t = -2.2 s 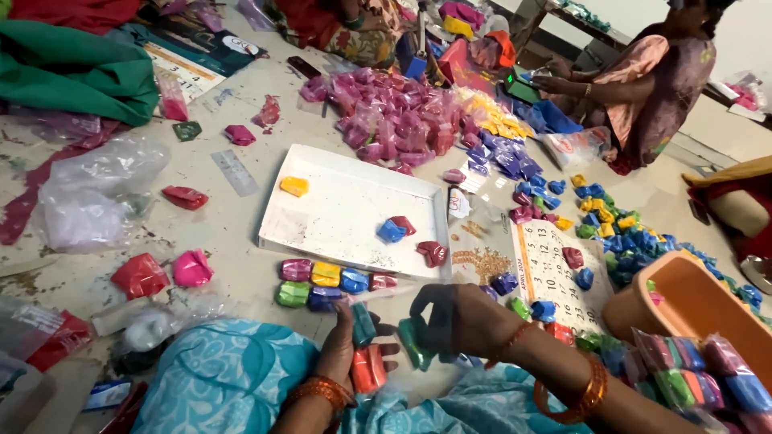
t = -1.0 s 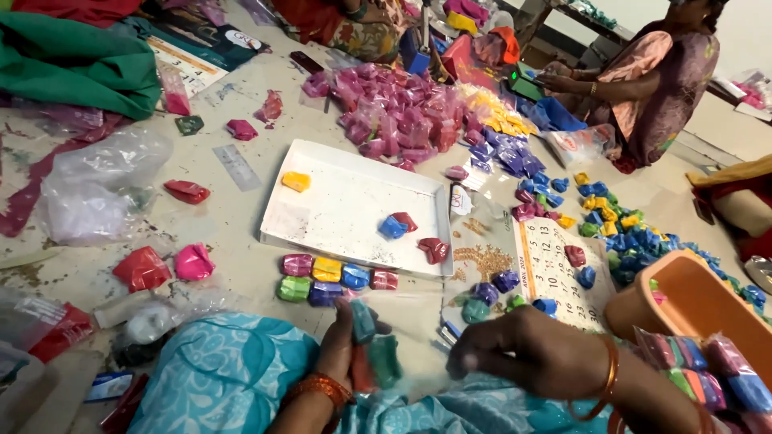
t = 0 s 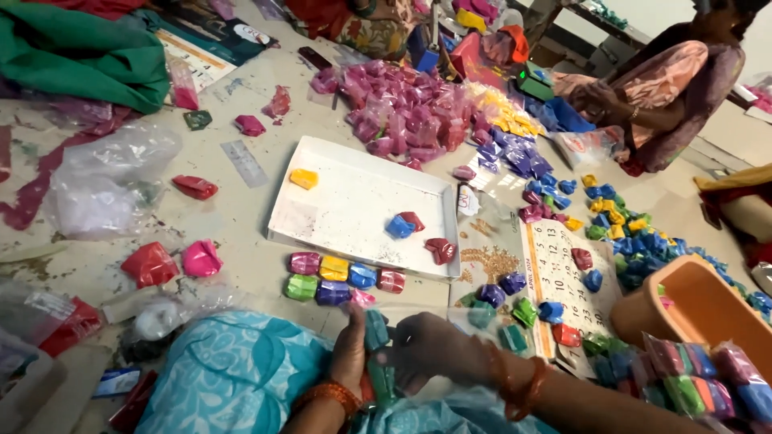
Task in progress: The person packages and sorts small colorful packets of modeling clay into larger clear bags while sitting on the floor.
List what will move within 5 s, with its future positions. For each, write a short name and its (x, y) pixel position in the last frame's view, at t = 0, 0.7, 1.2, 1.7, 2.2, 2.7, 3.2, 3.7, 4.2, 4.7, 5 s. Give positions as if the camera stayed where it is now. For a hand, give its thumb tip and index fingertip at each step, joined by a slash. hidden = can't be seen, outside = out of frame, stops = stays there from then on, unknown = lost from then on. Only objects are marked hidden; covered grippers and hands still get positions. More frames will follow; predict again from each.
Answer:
clear plastic bag with clay packets: (396, 354) (384, 336) (388, 335) (396, 348) (396, 356) (389, 357) (386, 353) (394, 353) (370, 321) (349, 328) (357, 322)
dark green clay packet: (382, 380) (378, 363) (378, 366) (388, 376) (391, 385) (389, 382) (388, 380) (387, 377) (365, 359) (341, 359) (350, 361)
maroon clay packet: (391, 281) hidden hidden (412, 338) (380, 341) (376, 334) (377, 330) (381, 329) (344, 312) (314, 311) (327, 317)
left hand: (349, 306)/(381, 323) (312, 314)/(364, 308) (322, 310)/(365, 308) (338, 317)/(376, 314) (362, 321)/(392, 321) (356, 321)/(385, 317) (364, 320)/(387, 312) (375, 324)/(389, 317) (327, 310)/(355, 299) (278, 310)/(328, 295) (293, 310)/(334, 297)
right hand: (390, 353)/(397, 355) (377, 297)/(376, 275) (458, 327)/(465, 328) (428, 328)/(437, 330) (404, 342)/(382, 326) (418, 373)/(395, 370) (384, 378)/(391, 354) (401, 365)/(407, 366) (453, 262)/(435, 258) (362, 330)/(360, 325) (402, 352)/(410, 346)

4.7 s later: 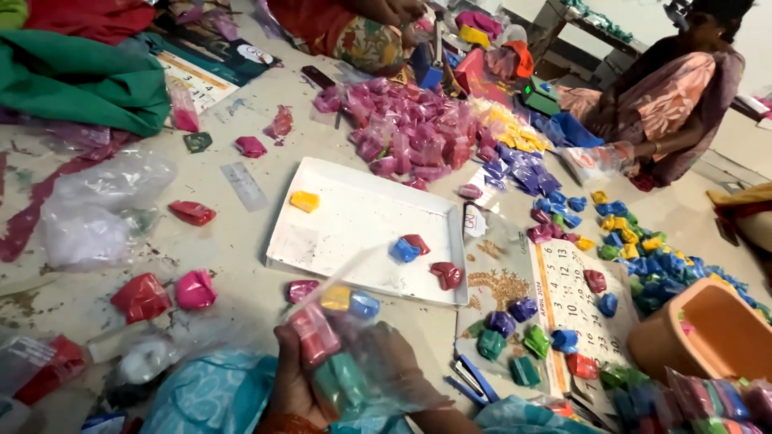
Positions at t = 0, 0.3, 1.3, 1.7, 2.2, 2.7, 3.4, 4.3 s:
clear plastic bag with clay packets: (350, 350) (358, 344) (375, 366) (374, 351) (365, 353) (375, 359) (383, 365) (383, 382)
dark green clay packet: (341, 382) (351, 384) (354, 392) hidden hidden hidden (364, 392) hidden
maroon clay packet: (314, 334) (327, 337) (354, 343) (347, 336) (341, 338) (348, 341) (356, 354) hidden
pink clay packet: hidden hidden (382, 392) (381, 382) (370, 390) (379, 387) (401, 387) (398, 400)
blue clay packet: (363, 305) (363, 305) (363, 305) (363, 305) (356, 292) (464, 318) (375, 355) (365, 352)
left hand: (277, 332)/(328, 315) (292, 332)/(334, 317) (336, 337)/(361, 324) (321, 326)/(358, 318) (306, 327)/(358, 326) (314, 330)/(354, 321) (345, 338)/(365, 322) (359, 352)/(373, 330)
right hand: (363, 350)/(361, 345) (405, 372)/(413, 367) (395, 387)/(402, 381) (427, 324)/(418, 331) (352, 325)/(355, 309) (475, 327)/(478, 326) (402, 335)/(403, 337) (392, 372)/(383, 360)

